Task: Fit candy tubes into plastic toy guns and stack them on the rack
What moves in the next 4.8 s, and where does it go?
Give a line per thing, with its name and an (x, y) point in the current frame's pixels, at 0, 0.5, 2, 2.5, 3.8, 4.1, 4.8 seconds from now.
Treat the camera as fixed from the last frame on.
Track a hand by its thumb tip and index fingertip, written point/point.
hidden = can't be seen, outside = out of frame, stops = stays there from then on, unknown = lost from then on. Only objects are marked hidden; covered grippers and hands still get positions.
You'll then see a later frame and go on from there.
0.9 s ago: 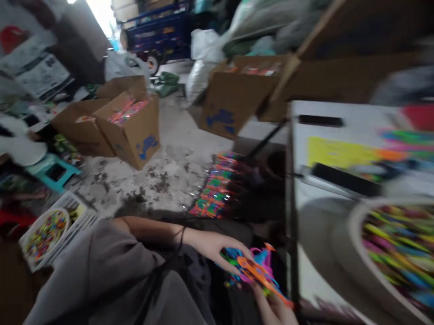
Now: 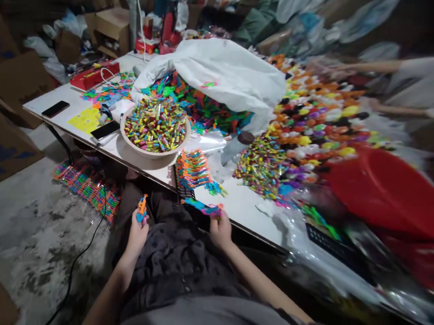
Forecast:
orange and blue toy guns: (142, 210) (165, 204) (177, 183) (184, 187) (188, 186) (185, 188) hidden
pink and blue toy guns: (205, 209) (259, 196) (213, 187) (213, 185) (210, 182) (209, 186) (203, 187)
left hand: (149, 221)/(141, 209) (171, 214)/(165, 208) (186, 186)/(178, 183) (181, 188)/(179, 185) (185, 190)/(181, 187) (184, 189)/(182, 184) (183, 191)/(180, 191)
right hand: (211, 213)/(209, 213) (242, 199)/(239, 199) (197, 191)/(202, 189) (197, 190)/(201, 188) (195, 190)/(197, 185) (196, 190)/(196, 186) (194, 193)/(197, 189)

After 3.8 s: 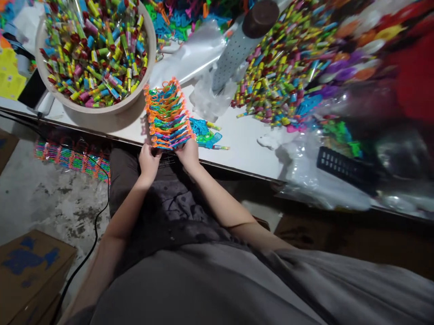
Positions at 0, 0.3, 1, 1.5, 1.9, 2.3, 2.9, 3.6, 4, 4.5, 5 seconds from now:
pink and blue toy guns: (179, 141) (177, 147) (173, 147) (174, 136) stops
bunch of blue and green toy guns: (205, 135) (205, 135) (205, 135) (205, 135) (205, 135) (197, 133) (219, 123) (169, 173) (136, 203) (140, 201) hidden
left hand: (160, 150)/(155, 147) (158, 150)/(155, 145) (158, 152)/(155, 152) (157, 138)/(154, 137) (156, 138)/(154, 137) (154, 133)/(153, 141) (159, 162)/(162, 160) (175, 184)/(178, 170) (150, 202)/(153, 199) (139, 202)/(142, 194) unknown
right hand: (172, 146)/(175, 138) (173, 145)/(174, 140) (173, 148)/(176, 143) (174, 137)/(176, 133) (171, 137)/(174, 133) (190, 148)/(196, 124) (215, 134)/(223, 126) (181, 200)/(171, 176) (157, 212)/(136, 195) (148, 211)/(133, 196) (222, 138)/(224, 130)

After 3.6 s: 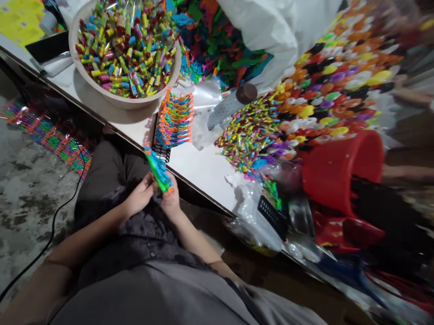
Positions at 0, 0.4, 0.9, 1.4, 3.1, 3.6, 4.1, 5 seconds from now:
bunch of blue and green toy guns: (159, 171) (112, 192) (113, 190) hidden (189, 155) (168, 144) (166, 146) (165, 141)
left hand: (163, 181)/(166, 172) (130, 194)/(133, 193) (120, 190)/(124, 184) unknown
right hand: (165, 196)/(160, 174) (141, 199)/(123, 180) (132, 196)/(117, 181) (207, 160)/(209, 155) (173, 151)/(175, 154) unknown

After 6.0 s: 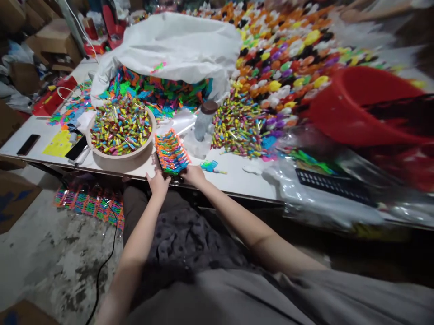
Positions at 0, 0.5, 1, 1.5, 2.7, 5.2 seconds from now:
blue and green toy gun pair: (210, 167) (210, 167) (203, 174) (146, 203) (133, 204) (135, 203)
left hand: (169, 176)/(164, 169) (167, 177)/(166, 176) (195, 200)/(195, 197) (155, 198)/(156, 199) (138, 204)/(140, 207) (140, 205)/(140, 207)
right hand: (181, 173)/(182, 173) (190, 173)/(190, 171) (207, 183)/(206, 181) (229, 144)/(225, 138) (240, 130)/(235, 132) (243, 127)/(243, 126)

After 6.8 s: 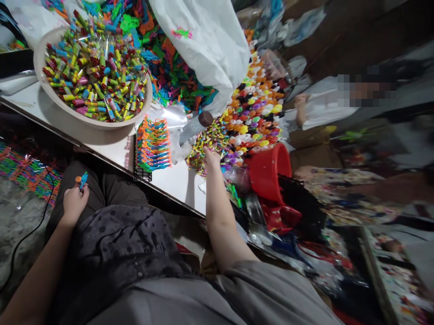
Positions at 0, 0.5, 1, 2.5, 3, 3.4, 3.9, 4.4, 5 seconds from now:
pink and yellow candy tubes: hidden hidden (202, 171) (187, 171) (184, 170) (185, 169) (182, 169) (183, 166) (183, 164)
right hand: (204, 144)/(209, 152) (200, 145)/(206, 152) (207, 161)/(202, 173) (185, 167)/(187, 166) (184, 162)/(183, 166) (189, 159)/(182, 164) (184, 159)/(183, 167) (182, 158)/(181, 158) (186, 158)/(179, 159)

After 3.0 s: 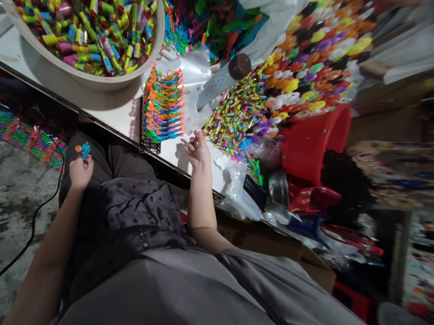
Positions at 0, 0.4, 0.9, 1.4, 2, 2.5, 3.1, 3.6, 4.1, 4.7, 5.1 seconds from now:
blue and green toy gun pair: (85, 150) (85, 150) (85, 150) (85, 150) (86, 150) (86, 152) (87, 154) (89, 158) (89, 160) (62, 142) (70, 163)
pink and yellow candy tubes: (196, 140) (197, 138) (194, 139) (195, 135) (195, 132) (197, 129) (208, 59) hidden hidden hidden (136, 171)
left hand: (90, 159)/(90, 159) (90, 159)/(90, 159) (91, 159)/(90, 159) (90, 159)/(90, 160) (90, 160)/(90, 159) (92, 160)/(92, 161) (92, 159)/(94, 161) (93, 159)/(96, 162) (91, 161)/(95, 163) (81, 153)/(85, 158) (85, 171)/(106, 165)
right hand: (197, 129)/(195, 135) (204, 126)/(195, 133) (196, 126)/(195, 135) (195, 125)/(193, 124) (199, 124)/(191, 125) (198, 124)/(193, 126) (199, 51)/(201, 61) unknown

